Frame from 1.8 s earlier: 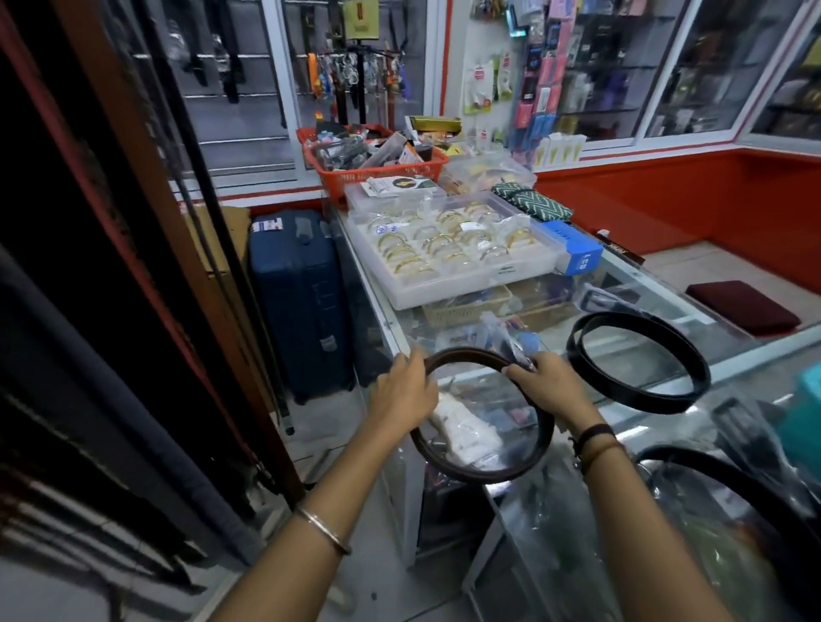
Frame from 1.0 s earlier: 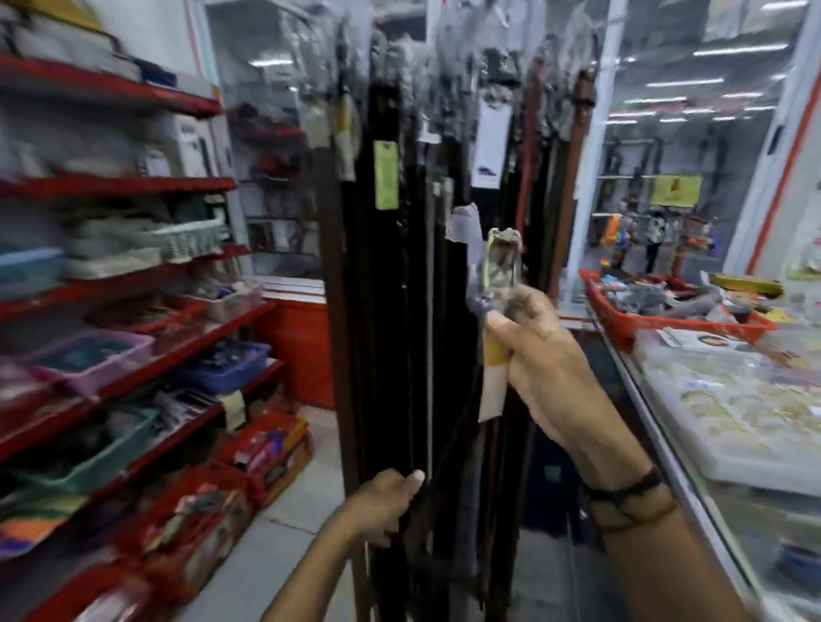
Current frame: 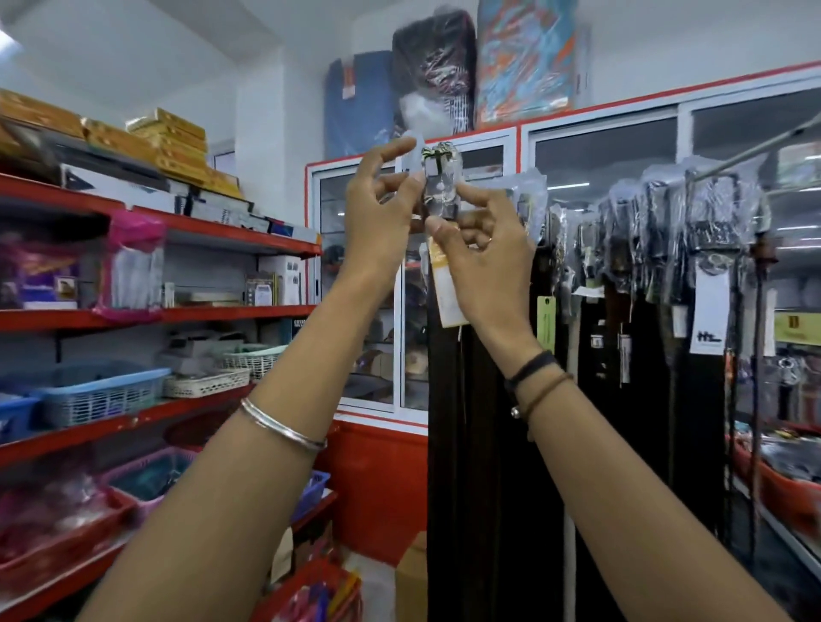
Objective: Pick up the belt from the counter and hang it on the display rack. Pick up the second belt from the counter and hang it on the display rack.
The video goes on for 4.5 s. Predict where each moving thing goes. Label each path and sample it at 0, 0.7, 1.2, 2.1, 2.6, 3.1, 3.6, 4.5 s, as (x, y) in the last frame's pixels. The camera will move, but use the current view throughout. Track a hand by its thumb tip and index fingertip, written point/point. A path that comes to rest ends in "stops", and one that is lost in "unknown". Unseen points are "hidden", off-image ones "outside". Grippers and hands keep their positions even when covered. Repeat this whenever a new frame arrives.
dark brown belt with yellow-white tag: (444, 417) (470, 416) (509, 437) stops
left hand: (419, 177)/(420, 140) (458, 216)/(464, 191) (624, 407)/(621, 371) unknown
right hand: (432, 213)/(455, 184) (472, 240)/(486, 210) (647, 376)/(639, 352) unknown

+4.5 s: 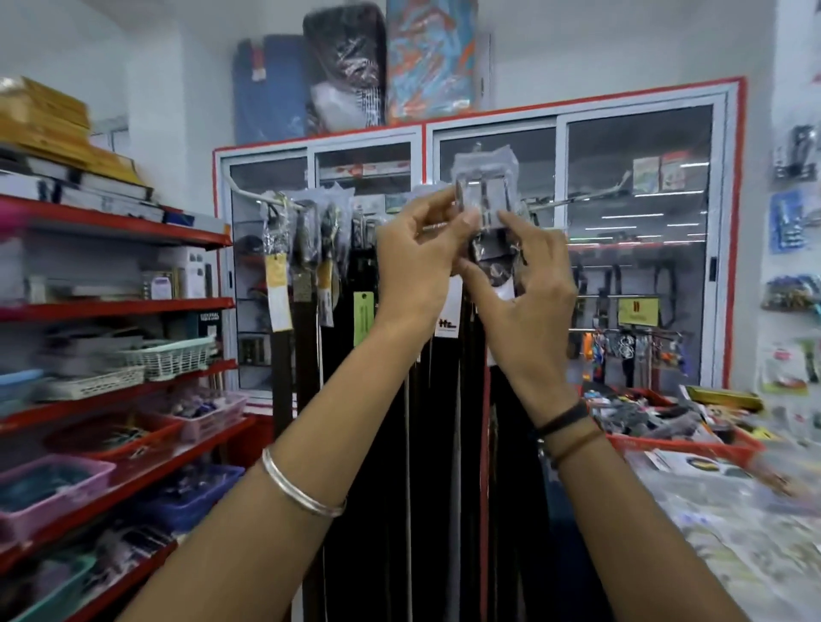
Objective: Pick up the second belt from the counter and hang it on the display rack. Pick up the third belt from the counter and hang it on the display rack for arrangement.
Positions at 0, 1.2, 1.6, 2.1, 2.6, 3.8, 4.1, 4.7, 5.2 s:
black belt with plastic-wrapped buckle: (503, 423) (471, 522) (471, 522) (471, 522) (471, 522) (471, 522) (471, 522) (471, 522) hidden
wide black belt with barcode tag: hidden hidden hidden hidden hidden (630, 609) (525, 460) (490, 402) (461, 407)
left hand: (473, 216)/(461, 191) (482, 317)/(487, 286) (729, 558)/(746, 529) outside outside (523, 384)/(539, 374) (503, 256)/(485, 235) (445, 173)/(456, 140) (467, 280)/(454, 221)
right hand: (462, 258)/(503, 210) (512, 309)/(522, 288) (776, 568)/(773, 542) unknown

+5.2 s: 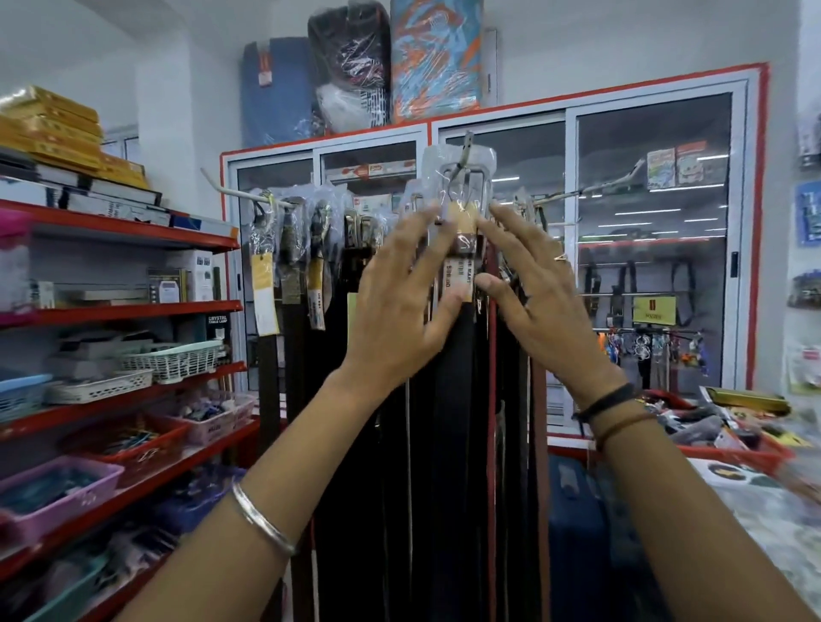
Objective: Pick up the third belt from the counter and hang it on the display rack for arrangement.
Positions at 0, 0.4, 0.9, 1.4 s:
wide black belt with barcode tag: (457, 417) (460, 424) (459, 445) (459, 445)
left hand: (461, 278)/(447, 214) (462, 294)/(455, 235) (430, 321)/(430, 260) (259, 362)/(244, 307)
right hand: (478, 270)/(483, 214) (478, 273)/(478, 218) (500, 286)/(479, 229) (278, 318)/(279, 264)

